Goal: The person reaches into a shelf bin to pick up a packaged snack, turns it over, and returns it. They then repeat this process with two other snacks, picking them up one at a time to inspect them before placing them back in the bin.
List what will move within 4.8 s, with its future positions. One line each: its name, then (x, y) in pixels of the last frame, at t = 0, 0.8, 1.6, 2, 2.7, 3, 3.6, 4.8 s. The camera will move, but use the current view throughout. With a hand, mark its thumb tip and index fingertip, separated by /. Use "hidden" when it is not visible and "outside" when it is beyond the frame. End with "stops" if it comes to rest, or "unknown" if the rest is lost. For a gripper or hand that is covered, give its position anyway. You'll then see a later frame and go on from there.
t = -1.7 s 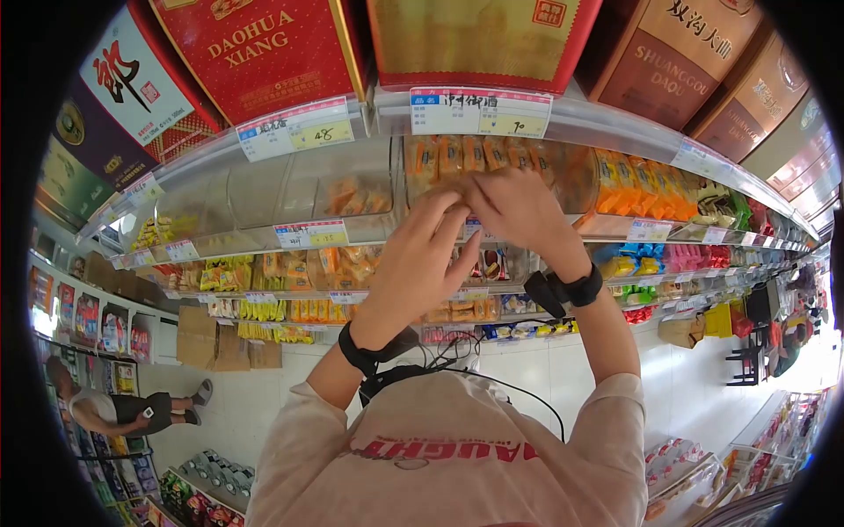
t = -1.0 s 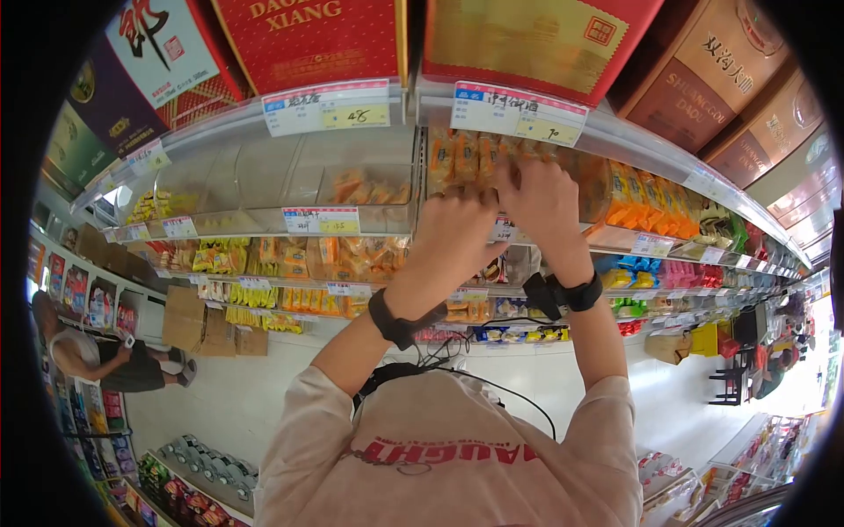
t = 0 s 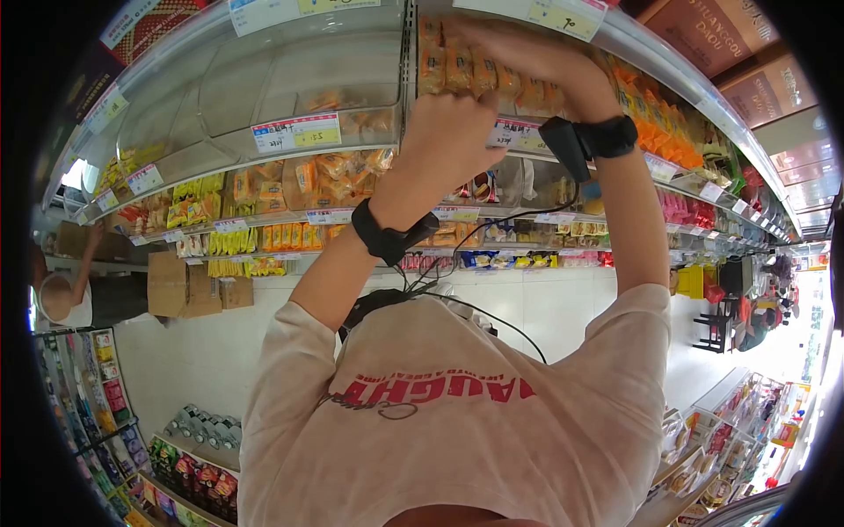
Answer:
orange snack in clear wrapper: hidden hidden hidden hidden hidden hidden (362, 177) (615, 88)
left hand: (493, 148)/(483, 109) (486, 149)/(488, 104) (493, 170)/(513, 130) (358, 198)/(355, 188) (306, 184)/(301, 181) (339, 155)/(327, 140) (353, 194)/(346, 167) (520, 77)/(518, 59)
right hand: (456, 20)/(448, 22) (530, 78)/(532, 91) (549, 81)/(549, 77) (564, 64)/(546, 75) (526, 98)/(529, 104) (529, 99)/(523, 109) (535, 107)/(541, 122) (568, 91)/(574, 68)

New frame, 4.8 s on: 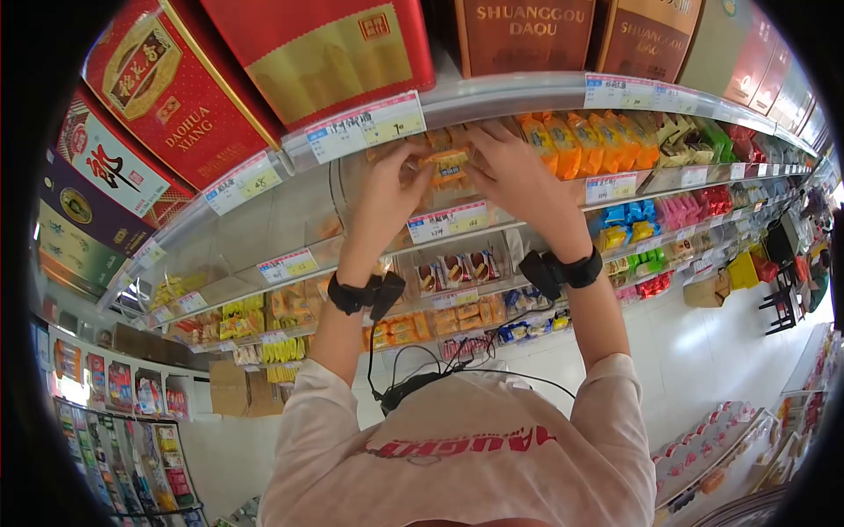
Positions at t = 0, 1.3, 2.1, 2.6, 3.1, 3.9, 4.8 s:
orange snack in clear wrapper: (446, 161) (478, 165) (432, 160) (404, 158) (390, 154) stops
left hand: (431, 171)/(426, 155) (419, 186)/(439, 175) (429, 191)/(442, 194) (404, 176)/(423, 171) (389, 166)/(405, 154) (435, 200)/(425, 204) (426, 194)/(424, 202)
right hand: (470, 165)/(466, 141) (478, 173)/(474, 167) (461, 177)/(451, 161) (448, 167)/(462, 172) (444, 170)/(464, 179) (448, 176)/(466, 184) (451, 177)/(460, 179)

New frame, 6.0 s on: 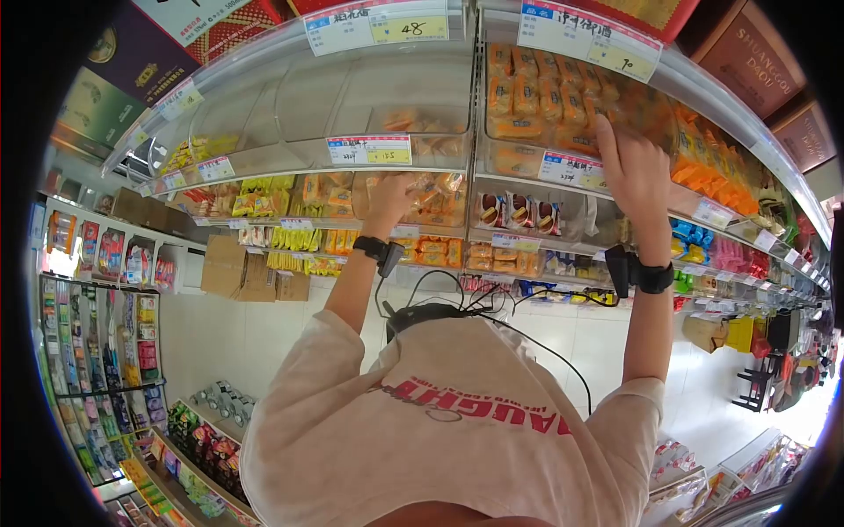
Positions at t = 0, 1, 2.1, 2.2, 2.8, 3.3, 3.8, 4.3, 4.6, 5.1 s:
orange snack in clear wrapper: (417, 192) (326, 234) (569, 163) (598, 164) (633, 118) (577, 111) stops
orange snack in clear wrapper: hidden (400, 198) (615, 189) (630, 190) (668, 135) (627, 118) (614, 121) (613, 112) (615, 115) hidden
left hand: (419, 190)/(407, 178) (325, 264)/(321, 235) (531, 227)/(561, 203) (554, 222)/(590, 205) (619, 182)/(653, 110) (589, 131)/(580, 89) (586, 133)/(574, 90) (586, 132)/(575, 95) (587, 133)/(568, 97) (583, 130)/(568, 87)
right hand: (600, 123)/(609, 142) (395, 208)/(404, 190) (601, 219)/(639, 169) (616, 213)/(642, 165) (632, 144)/(680, 112) (629, 107)/(644, 94) (612, 117)/(627, 108) (627, 114)/(628, 105) (628, 126)/(633, 123) (600, 125)/(613, 115)

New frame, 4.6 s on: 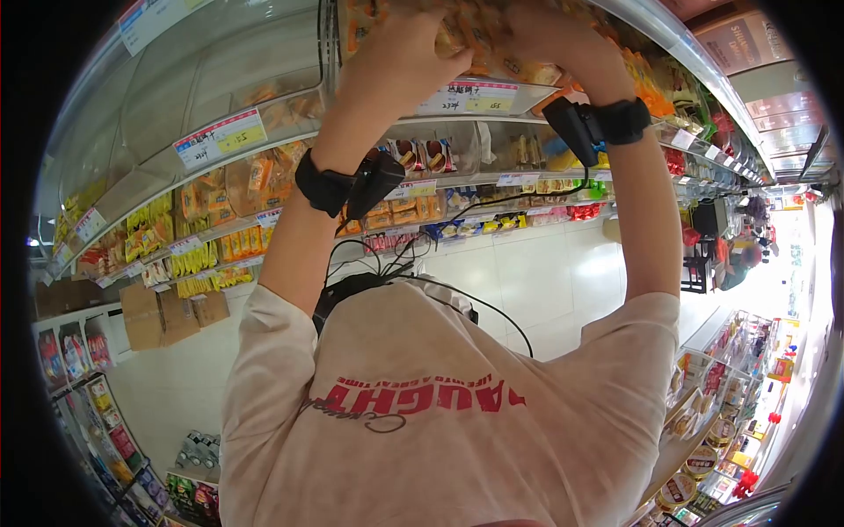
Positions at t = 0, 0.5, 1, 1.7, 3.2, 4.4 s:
orange snack in clear wrapper: (498, 33) hidden hidden hidden (513, 34) (457, 23)
left hand: (468, 51)/(440, 19) (463, 49)/(439, 8) (463, 52)/(446, 9) (461, 53)/(447, 13) (463, 54)/(444, 13) (470, 51)/outside
right hand: (516, 41)/(521, 38) (482, 46)/(495, 34) (500, 60)/(503, 63) (506, 71)/(524, 67) (527, 21)/(521, 18) (476, 17)/(476, 27)

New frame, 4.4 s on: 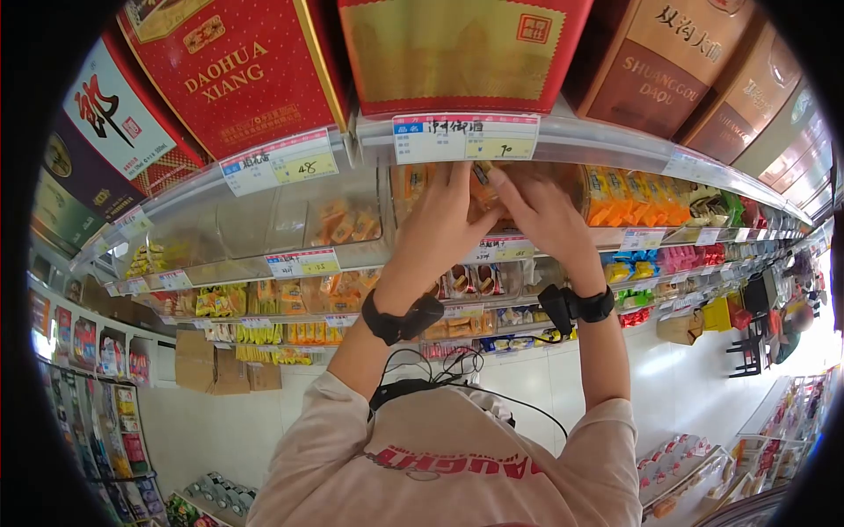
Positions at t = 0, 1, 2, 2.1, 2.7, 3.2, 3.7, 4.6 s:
orange snack in clear wrapper: (484, 182) (494, 171) (493, 173) (494, 172) (499, 200) (449, 307) (474, 310) hidden
orange snack in clear wrapper: hidden hidden (387, 267) (384, 275) (396, 304) (431, 270) (470, 272) (427, 165)
left hand: (496, 208)/(470, 148) (356, 283)/(351, 275) (393, 270)/(382, 252) (389, 285)/(381, 263) (375, 332)/(375, 290) (406, 328)/(397, 250) (454, 336)/(437, 237) (474, 186)/(436, 149)
right hand: (496, 180)/(501, 180) (500, 179)/(518, 161) (500, 181)/(515, 172) (501, 184)/(514, 170) (515, 222)/(522, 178) (468, 320)/(453, 253) (494, 337)/(481, 250) (444, 147)/(447, 123)

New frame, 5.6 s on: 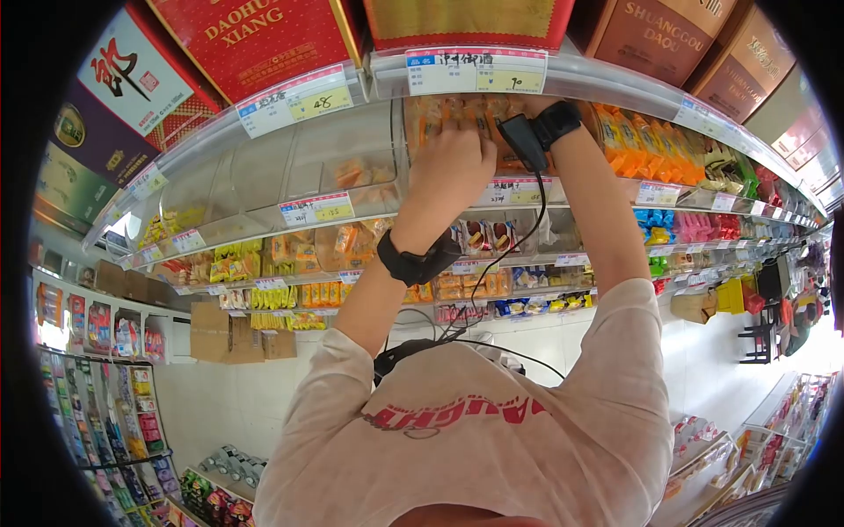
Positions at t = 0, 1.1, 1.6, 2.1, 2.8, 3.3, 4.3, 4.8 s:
left hand: (483, 139)/(467, 144) (485, 138)/(469, 146) (485, 140)/(473, 142) (485, 139)/(472, 144) (483, 140)/(471, 146) (482, 142)/(470, 147) (344, 246)/(342, 241) (340, 259)/(342, 256)
right hand: (443, 66)/(455, 62) (454, 68)/(471, 71) (458, 67)/(476, 69) (462, 66)/(483, 67) (465, 56)/(487, 56) (463, 54)/(487, 49) (351, 281)/(347, 275) (361, 241)/(357, 208)

